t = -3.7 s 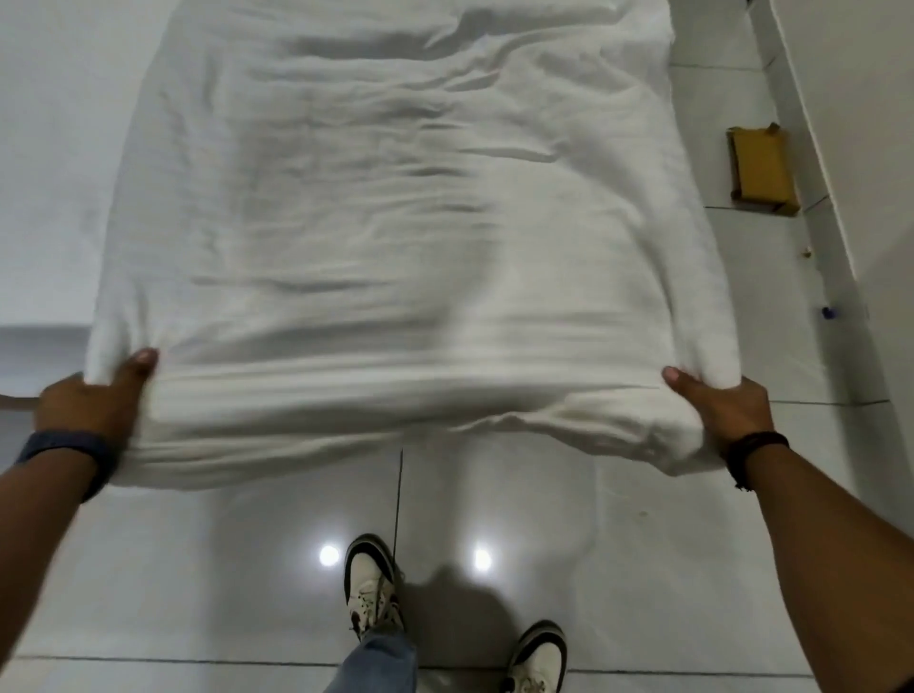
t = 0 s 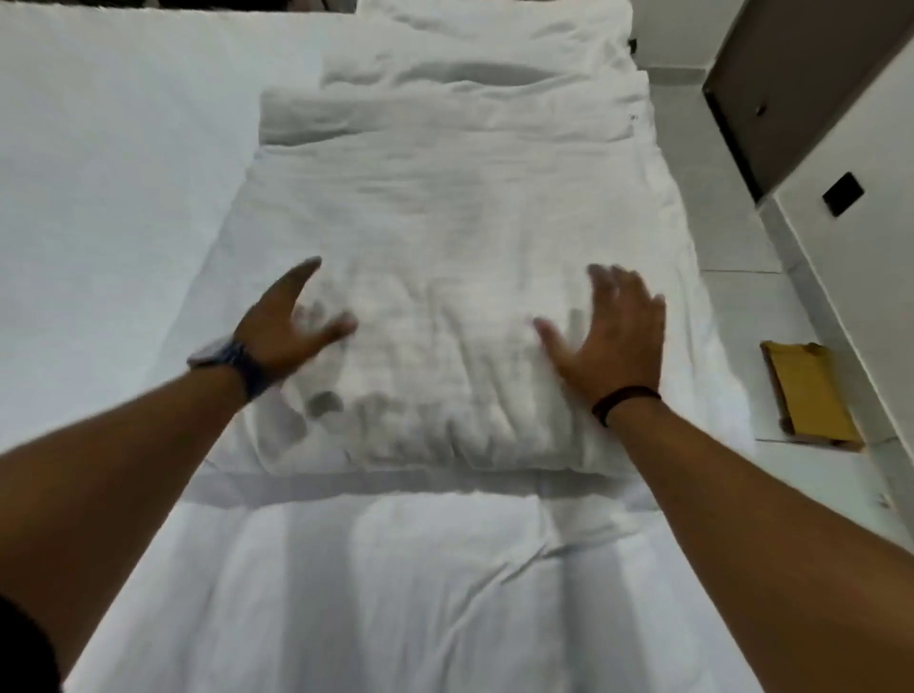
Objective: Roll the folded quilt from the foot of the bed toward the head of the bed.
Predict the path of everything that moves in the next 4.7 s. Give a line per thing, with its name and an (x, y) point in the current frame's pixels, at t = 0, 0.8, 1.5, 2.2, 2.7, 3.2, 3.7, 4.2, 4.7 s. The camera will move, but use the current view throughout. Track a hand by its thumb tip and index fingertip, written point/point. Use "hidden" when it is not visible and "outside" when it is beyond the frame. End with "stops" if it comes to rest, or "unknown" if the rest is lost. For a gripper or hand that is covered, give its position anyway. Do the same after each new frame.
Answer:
white quilt: (457, 279) (407, 315) outside (308, 625) (405, 143) (455, 218) (450, 236) (422, 282) (365, 451)
left hand: (369, 308)/(327, 249) (210, 444)/(218, 414) outside outside (250, 167)/(198, 33) (308, 341)/(310, 213) (267, 318)/(278, 267) (216, 360)/(224, 338) (74, 556)/(92, 515)
right hand: (535, 323)/(590, 273) (591, 460)/(576, 425) outside outside/(726, 637) (574, 162)/(609, 67) (540, 322)/(552, 215) (603, 339)/(592, 282) (613, 399)/(595, 362) (609, 629)/(585, 569)

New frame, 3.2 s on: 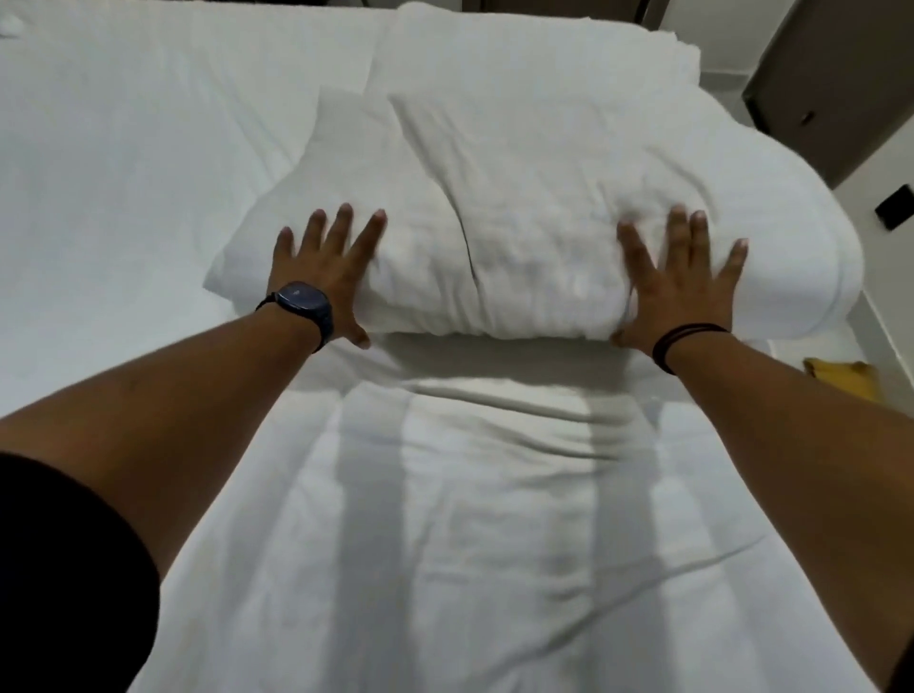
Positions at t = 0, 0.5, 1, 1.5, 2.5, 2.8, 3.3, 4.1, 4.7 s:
white quilt: (528, 221) (517, 239) (494, 287) (449, 468) (542, 490) (533, 164) (521, 225) (490, 228) (524, 270)
left hand: (366, 344)/(378, 211) (322, 318)/(336, 266) (276, 360)/(285, 338) (142, 563)/(160, 520) outside (327, 85)/outside (389, 341)/(368, 258) (324, 305)/(326, 278) (324, 430)/(332, 395)
right hand: (608, 333)/(630, 221) (669, 353)/(662, 292) (686, 418)/(668, 379) (696, 670)/(671, 603) outside (750, 88)/outside (571, 315)/(617, 253) (482, 308)/(468, 277) (521, 422)/(497, 381)

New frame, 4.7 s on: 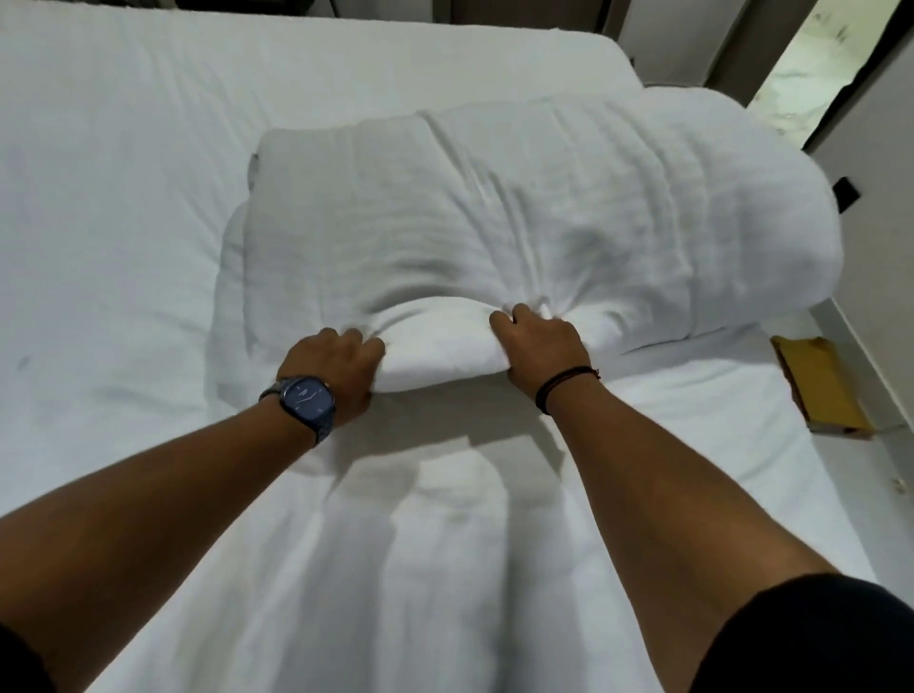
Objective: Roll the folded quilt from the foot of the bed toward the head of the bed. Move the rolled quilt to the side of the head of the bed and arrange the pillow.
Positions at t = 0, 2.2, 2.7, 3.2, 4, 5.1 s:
white quilt: (536, 229) hidden hidden outside outside outside

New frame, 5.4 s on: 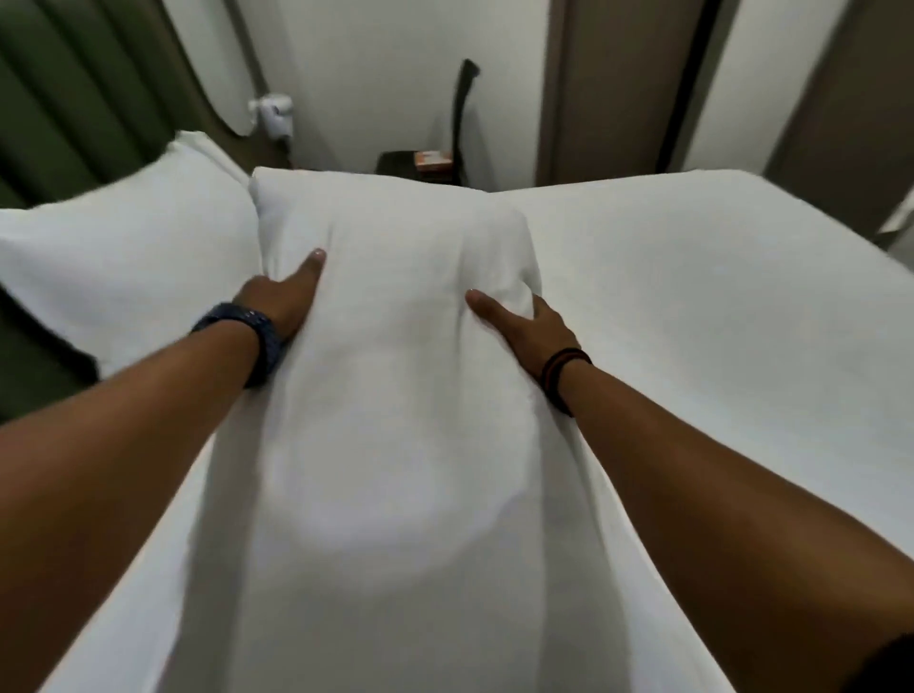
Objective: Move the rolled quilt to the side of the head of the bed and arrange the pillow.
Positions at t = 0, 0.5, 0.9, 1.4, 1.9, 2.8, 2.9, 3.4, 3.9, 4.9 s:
white quilt: (421, 499) (421, 499) (421, 499) (353, 558) (199, 597) (42, 625) (42, 625) hidden hidden hidden
white pillow: (400, 414) (816, 524) (451, 462) (451, 462) (451, 462) (646, 512) (666, 517) (759, 540) (767, 565) outside
left hand: (323, 241)/(278, 284) (751, 471)/(681, 431) (390, 400)/(367, 412) (218, 510)/(256, 533) (114, 500)/(138, 519) (151, 490)/(140, 445) (243, 464)/(236, 426) (701, 437)/(639, 411) (670, 462)/(607, 471) outside
right hand: (468, 292)/(505, 289) (841, 454)/(873, 446) (546, 430)/(576, 409) (434, 493)/(471, 474) (318, 486)/(296, 491) (195, 479)/(243, 426) (289, 446)/(333, 398) (789, 410)/(849, 392) (820, 434)/(858, 446) outside/(55, 441)

